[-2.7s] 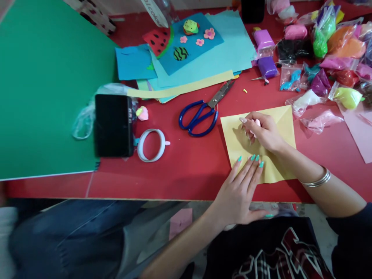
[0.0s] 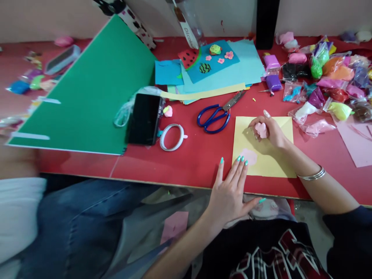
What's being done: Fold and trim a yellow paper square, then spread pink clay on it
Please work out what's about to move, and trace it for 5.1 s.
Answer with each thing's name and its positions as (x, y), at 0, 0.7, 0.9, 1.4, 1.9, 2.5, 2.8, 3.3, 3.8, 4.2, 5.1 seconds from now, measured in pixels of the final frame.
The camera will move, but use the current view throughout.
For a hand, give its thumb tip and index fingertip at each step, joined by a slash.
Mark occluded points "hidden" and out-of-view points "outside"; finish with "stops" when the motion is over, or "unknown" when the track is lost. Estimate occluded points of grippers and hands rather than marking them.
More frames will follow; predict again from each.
lump of pink clay: (262, 130) (268, 159) (286, 146) (273, 132) (274, 133) (272, 133) (271, 133) (270, 136) stops
flattened pink clay patch: (249, 157) (253, 157) (255, 156) (252, 161) (252, 161) (252, 161) (252, 161) (249, 152) (257, 158) (259, 158) (263, 165)
left hand: (261, 197)/(249, 164) (262, 158)/(264, 152) (245, 155)/(250, 153) (273, 173)/(279, 162) (299, 199)/(281, 163) (286, 212)/(280, 179) (282, 197)/(278, 172) (288, 191)/(271, 158) (275, 188)/(262, 153) (269, 184)/(256, 151) (260, 190)/(267, 176)
right hand: (260, 112)/(251, 127) (250, 156)/(246, 136) (276, 136)/(275, 125) (259, 123)/(268, 138) (259, 124)/(269, 137) (257, 124)/(268, 137) (256, 125)/(267, 139) (260, 129)/(271, 141) (260, 130)/(271, 141) (259, 130)/(270, 141) (255, 132)/(266, 142)

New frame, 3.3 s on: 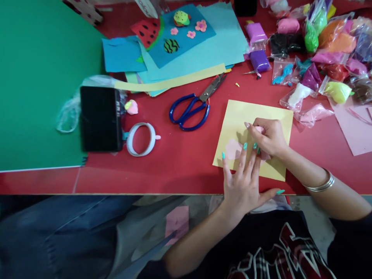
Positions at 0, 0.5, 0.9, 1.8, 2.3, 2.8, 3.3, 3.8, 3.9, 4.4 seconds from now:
yellow paper square: (253, 139) (253, 140) (253, 139) (256, 144) (255, 142) (254, 140) (252, 160) stops
lump of pink clay: (259, 130) (259, 129) (257, 127) (258, 131) (258, 132) (257, 130) (250, 134) (271, 193) (265, 212) (258, 198)
flattened pink clay patch: (235, 150) (245, 156) (246, 158) (253, 164) (250, 159) (248, 158) (254, 177) stops
left hand: (282, 191)/(262, 154) (267, 187)/(250, 151) (260, 184)/(242, 150) (250, 192)/(257, 175) (260, 205)/(254, 168) (258, 206)/(239, 164) (250, 149)/(248, 123) (238, 206)/(248, 200) (248, 213)/(256, 192) (244, 207)/(255, 193)
right hand: (246, 122)/(260, 136) (246, 123)/(260, 135) (245, 123)/(259, 135) (239, 126)/(254, 137) (243, 130)/(254, 138) (238, 127)/(255, 137) (245, 134)/(245, 132) (282, 188)/(280, 195) (277, 191)/(272, 193) (263, 197)/(262, 196)

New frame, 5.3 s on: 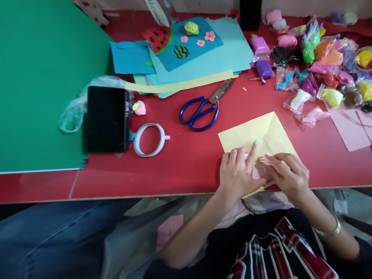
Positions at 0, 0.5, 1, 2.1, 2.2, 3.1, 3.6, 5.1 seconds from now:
yellow paper square: (260, 152) (260, 151) (260, 149) (261, 149) (260, 151) (257, 155) (254, 149) (248, 147)
lump of pink clay: hidden hidden (244, 157) (218, 134) (213, 130) (211, 137) (208, 145) hidden
flattened pink clay patch: (260, 170) (263, 166) (264, 166) (262, 167) (258, 170) (254, 166) (254, 166) (259, 156)
left hand: (272, 171)/(256, 144) (270, 170)/(254, 143) (274, 176)/(253, 142) (243, 147)/(242, 135) (228, 123)/(228, 119) unknown
right hand: (267, 162)/(265, 158) (258, 197)/(253, 162) (263, 175)/(271, 144) (262, 181)/(265, 150) (263, 173)/(258, 158) (255, 175)/(252, 154) (252, 176)/(252, 152) (263, 184)/(267, 146)

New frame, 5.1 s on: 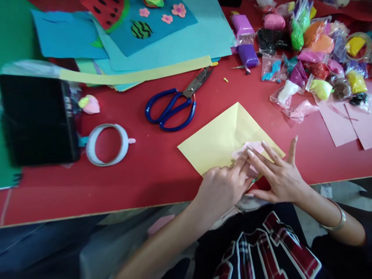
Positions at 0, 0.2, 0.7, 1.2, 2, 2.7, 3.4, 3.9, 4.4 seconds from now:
flattened pink clay patch: (245, 158) (247, 159) (252, 161) (249, 163) (244, 167) (242, 169) (239, 167) stops
left hand: (249, 176)/(249, 158) (248, 177)/(248, 157) (249, 176)/(248, 157) (250, 180)/(246, 157) (249, 190)/(249, 164) (240, 212)/(232, 175) (267, 189)/(247, 157) (254, 195)/(235, 166) (234, 196)/(218, 177)
right hand: (249, 190)/(252, 149) (248, 186)/(254, 147) (257, 179)/(268, 140) (253, 192)/(258, 150) (254, 163)/(246, 138) (252, 166)/(245, 141) (253, 165)/(250, 140) (251, 166)/(245, 142) (251, 168)/(241, 145)

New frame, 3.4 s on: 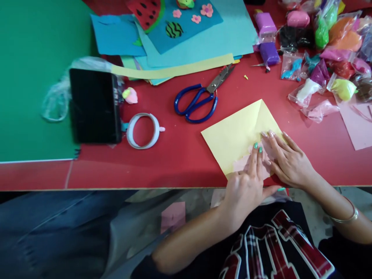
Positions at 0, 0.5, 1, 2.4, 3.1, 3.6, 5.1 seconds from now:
yellow paper square: (248, 144) (247, 144) (249, 145) (265, 141) (264, 138) (261, 134) (260, 131)
lump of pink clay: hidden hidden hidden (324, 175) (232, 119) stops
flattened pink clay patch: (253, 161) (253, 162) (252, 163) (267, 150) (264, 151) (261, 151) (256, 154)
left hand: (279, 185)/(260, 153) (265, 189)/(248, 160) (247, 188)/(233, 169) (227, 199)/(238, 193) (240, 154)/(245, 148) (265, 182)/(249, 150) (243, 205)/(250, 165)
right hand: (266, 160)/(267, 135) (264, 161)/(262, 137) (263, 163)/(257, 140) (308, 169)/(298, 173) (212, 110)/(227, 123) (213, 115)/(226, 125) (213, 120)/(228, 128)

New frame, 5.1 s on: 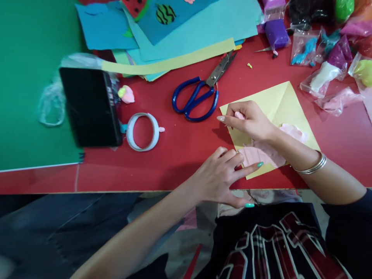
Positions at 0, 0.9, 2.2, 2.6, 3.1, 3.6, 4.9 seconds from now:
left hand: (253, 209)/(259, 165) (260, 202)/(266, 161) (256, 184)/(258, 157) (258, 201)/(256, 165) (258, 221)/(260, 182) (261, 198)/(260, 156) (266, 198)/(253, 156)
right hand: (216, 118)/(233, 126) (214, 102)/(240, 122) (215, 96)/(243, 119) (215, 102)/(240, 121) (214, 103)/(242, 121) (215, 101)/(242, 121) (220, 102)/(244, 121)

